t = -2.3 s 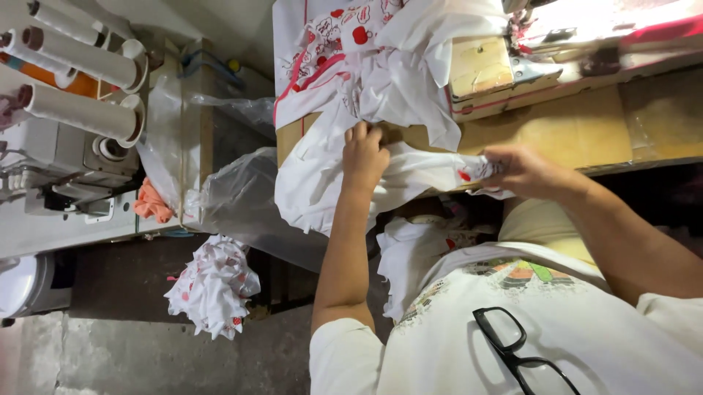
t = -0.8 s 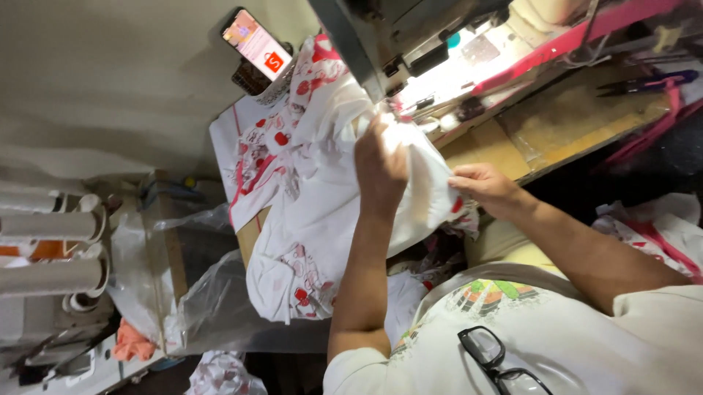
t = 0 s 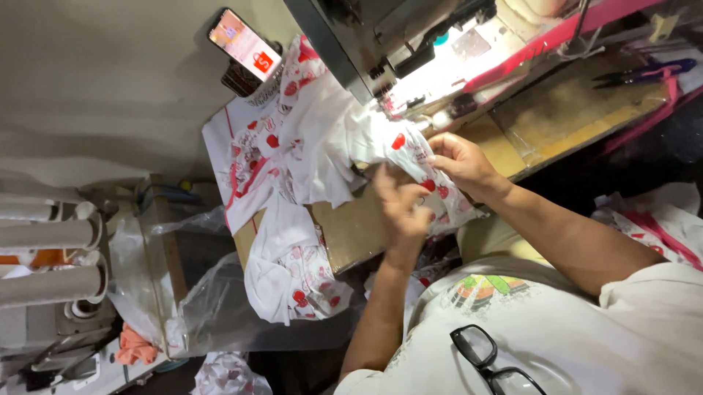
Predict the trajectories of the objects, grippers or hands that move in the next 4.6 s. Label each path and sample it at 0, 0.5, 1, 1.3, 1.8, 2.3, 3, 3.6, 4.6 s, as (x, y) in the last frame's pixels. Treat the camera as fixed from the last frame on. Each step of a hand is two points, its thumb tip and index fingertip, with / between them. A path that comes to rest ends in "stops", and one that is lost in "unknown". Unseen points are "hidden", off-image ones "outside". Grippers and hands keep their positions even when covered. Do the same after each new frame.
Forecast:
white garment with red apple print: (393, 159) (416, 198) (416, 196) (427, 188) (397, 193) (361, 138) (311, 93) (363, 175) (337, 208)
left hand: (415, 204)/(399, 189) (406, 236)/(413, 236) (398, 239)/(410, 236) (404, 234)/(419, 230) (361, 167)/(360, 158) (389, 142)/(378, 128) (341, 85)/(342, 80) (396, 195)/(394, 175) (339, 220)/(337, 208)
right hand: (426, 162)/(420, 146) (510, 170)/(496, 171) (476, 189)/(469, 180) (466, 143)/(465, 141) (434, 166)/(434, 176) (429, 160)/(424, 157) (415, 145)/(402, 131) (407, 206)/(395, 201) (382, 242)/(379, 222)

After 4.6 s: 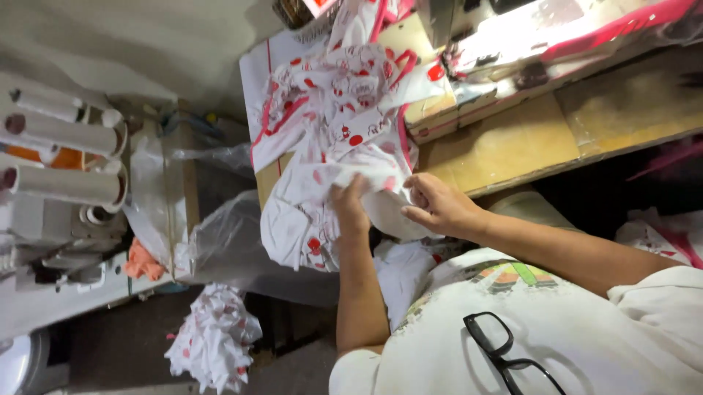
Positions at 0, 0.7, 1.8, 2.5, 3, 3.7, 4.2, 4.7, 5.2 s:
white garment with red apple print: (368, 165) (412, 162) (441, 137) (438, 150) (432, 137) (397, 104) (396, 86) (351, 44) (351, 44)
white garment with red apple print: (294, 225) (294, 225) (294, 225) (294, 225) (294, 225) (294, 225) (300, 192) (269, 224) (421, 196)
left hand: (366, 177)/(366, 165) (441, 118)/(435, 89) (426, 93)/(419, 67) (430, 190)/(426, 185) (412, 170)/(422, 159) (358, 136)/(352, 119) (275, 179)/(267, 171) (214, 240)/(197, 218) (390, 92)/(390, 72)
right hand: (407, 206)/(408, 186) (499, 166)/(492, 170) (486, 166)/(478, 169) (470, 148)/(477, 143) (481, 149)/(477, 120) (409, 161)/(407, 157) (348, 157)/(338, 132) (284, 152)/(276, 132) (463, 200)/(454, 193)

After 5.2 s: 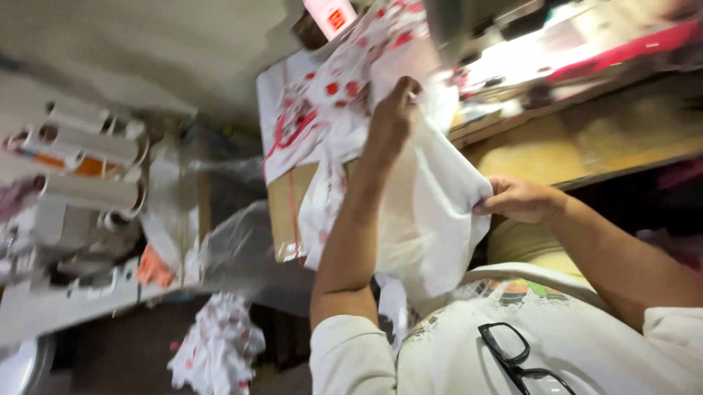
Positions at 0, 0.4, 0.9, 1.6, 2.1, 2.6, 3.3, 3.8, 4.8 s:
white garment with red apple print: (431, 208) (450, 190) (456, 190) (444, 167) (445, 141) (464, 176) (455, 178) (431, 138) (402, 75)
left hand: (402, 110)/(402, 91) (435, 131)/(443, 129) (456, 134)/(456, 111) (408, 173)/(403, 155) (416, 83)/(398, 63) (448, 214)/(459, 213) (429, 179)/(437, 165) (425, 90)/(429, 73) (407, 63)/(407, 48)
right hand: (472, 213)/(463, 206) (493, 197)/(486, 197) (505, 200)/(495, 201) (517, 179)/(508, 184) (479, 144)/(478, 149) (558, 188)/(557, 182) (489, 157)/(491, 173) (481, 141)/(481, 151) (482, 131)/(473, 113)

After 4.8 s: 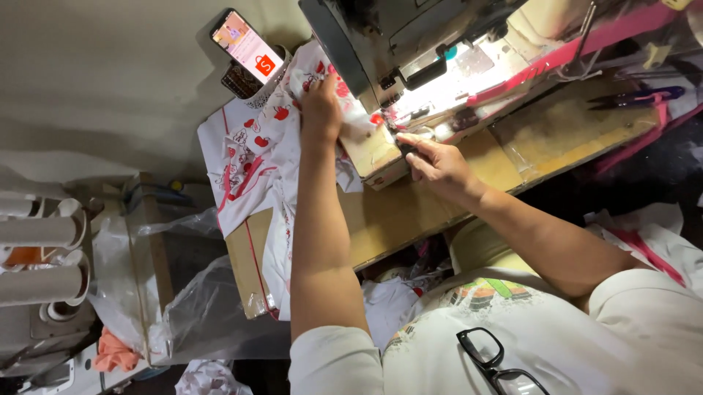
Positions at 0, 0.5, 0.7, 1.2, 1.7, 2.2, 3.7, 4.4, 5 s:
white garment with red apple print: (335, 104) (376, 198) (400, 214) (322, 239) (363, 190) (371, 204) (386, 183) (342, 135) (297, 156)
left hand: (336, 94)/(333, 81) (388, 207)/(386, 194) (384, 205)/(380, 181) (360, 270)/(364, 249) (374, 172)/(375, 164) (381, 160)/(378, 153) (376, 162)/(370, 145) (347, 161)/(345, 148) (269, 250)/(260, 242)
right hand: (410, 154)/(398, 138) (392, 220)/(384, 213) (456, 218)/(445, 212) (346, 221)/(333, 208) (395, 217)/(391, 213) (445, 209)/(437, 214) (423, 178)/(415, 167) (404, 149)/(394, 143) (309, 180)/(299, 166)

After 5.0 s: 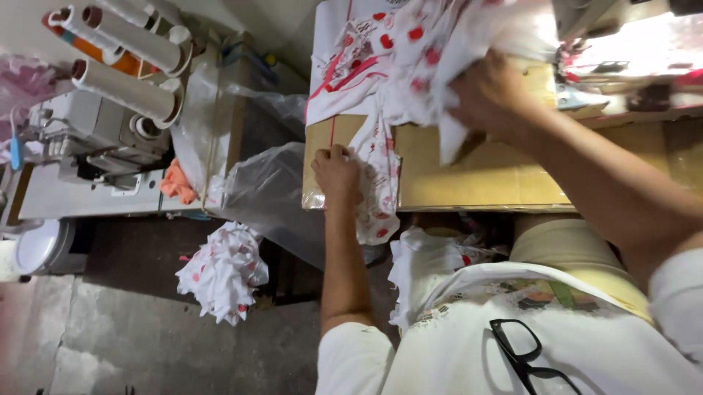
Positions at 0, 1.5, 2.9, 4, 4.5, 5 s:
white garment with red apple print: (478, 60) (458, 16) stops
white garment with red apple print: (373, 181) (433, 166) (509, 166) (537, 164) (531, 129) (540, 121)
left hand: (353, 160)/(347, 149) (376, 164)/(385, 160) (521, 122)/(548, 104) (563, 104)/(567, 73) (475, 134)/(471, 117) (520, 170)/(524, 157)
right hand: (444, 102)/(440, 82) (541, 157)/(536, 156) (546, 195)/(550, 202) (582, 189)/(577, 195) (564, 186)/(560, 190) (556, 160)/(567, 121)

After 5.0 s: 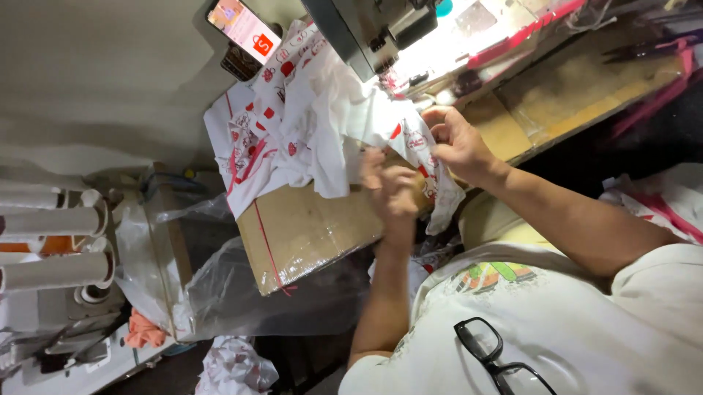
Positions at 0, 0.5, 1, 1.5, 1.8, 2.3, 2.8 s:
white garment with red apple print: (390, 137) (415, 163) (421, 182) (417, 179) (433, 164) (408, 164) (377, 141)
left hand: (412, 173)/(408, 163) (422, 207)/(432, 194) (416, 225)/(420, 222) (410, 228)/(414, 221) (423, 219)/(436, 209) (386, 198)/(390, 173) (348, 102)/(349, 86)
right hand: (428, 156)/(416, 124) (517, 157)/(509, 158) (527, 146)/(519, 147) (474, 194)/(462, 173) (523, 96)/(519, 87) (437, 148)/(440, 162) (423, 130)/(427, 142)

